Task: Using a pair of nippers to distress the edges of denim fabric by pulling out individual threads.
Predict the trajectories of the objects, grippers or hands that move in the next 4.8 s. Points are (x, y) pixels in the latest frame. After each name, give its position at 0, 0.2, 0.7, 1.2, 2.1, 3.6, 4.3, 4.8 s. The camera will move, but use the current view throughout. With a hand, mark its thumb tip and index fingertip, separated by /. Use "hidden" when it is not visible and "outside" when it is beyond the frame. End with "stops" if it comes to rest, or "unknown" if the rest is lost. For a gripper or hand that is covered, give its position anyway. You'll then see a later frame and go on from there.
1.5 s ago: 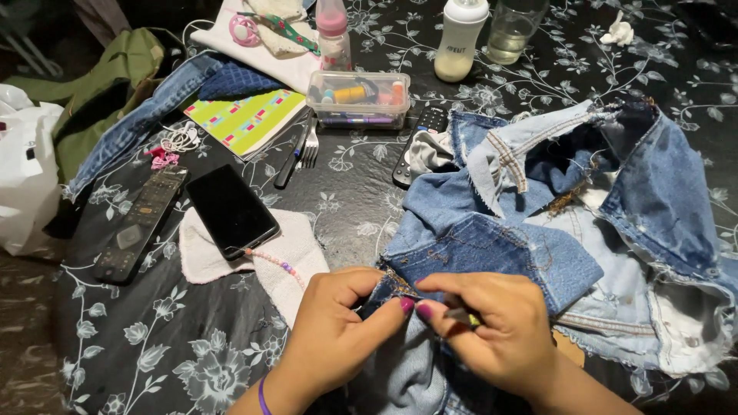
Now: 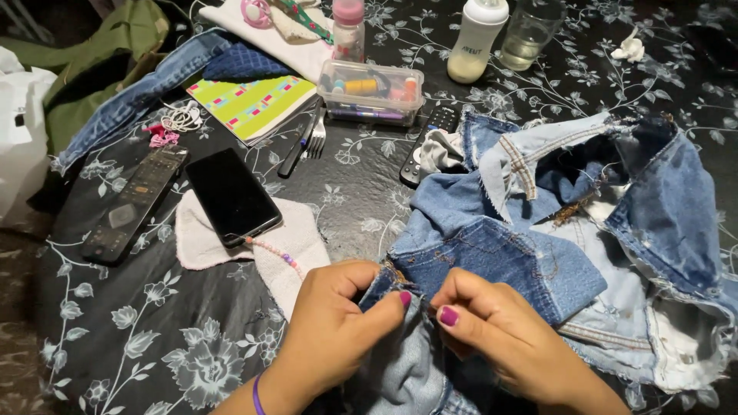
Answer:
blue denim jeans: (544, 259) (542, 259) (542, 260) (545, 260) (545, 261) (564, 254) stops
yellow-handled thread nippers: hidden hidden (427, 309) (427, 306) (429, 305) (503, 302) (458, 330) (465, 310)
left hand: (402, 294)/(360, 317) (403, 297)/(370, 320) (400, 303)/(399, 317) (400, 302)/(403, 312) (398, 302)/(400, 316) (420, 311)/(418, 325) (424, 314)/(430, 317) (409, 295)/(411, 300)
right hand: (441, 310)/(439, 327) (442, 309)/(441, 328) (435, 312)/(437, 328) (434, 310)/(438, 324) (437, 312)/(440, 325) (481, 284)/(471, 279) (438, 324)/(437, 302) (422, 327)/(425, 295)

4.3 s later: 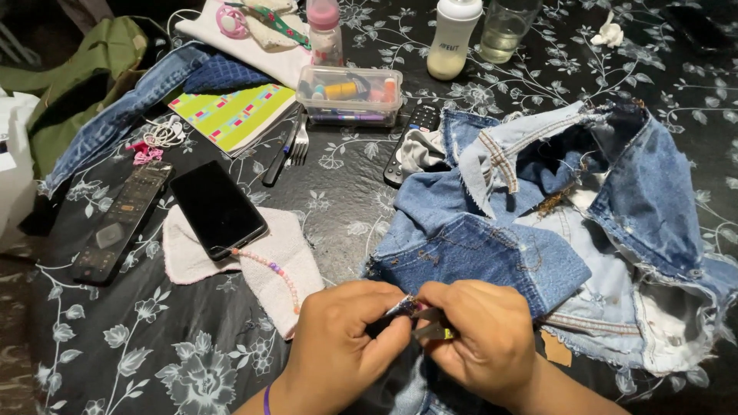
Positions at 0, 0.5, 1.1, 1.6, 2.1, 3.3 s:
yellow-handled thread nippers: (438, 329) (446, 309) (434, 328) (442, 300) (414, 313) (434, 313)
left hand: (405, 315)/(412, 317) (389, 297)/(392, 302) (386, 299)/(396, 283) (361, 268)/(374, 263) (362, 271)/(373, 262) (365, 272)/(377, 261)
right hand: (417, 324)/(417, 302) (404, 328)/(407, 296) (416, 317)/(420, 306) (430, 291)/(439, 303) (422, 302)/(420, 314) (438, 283)/(442, 302)

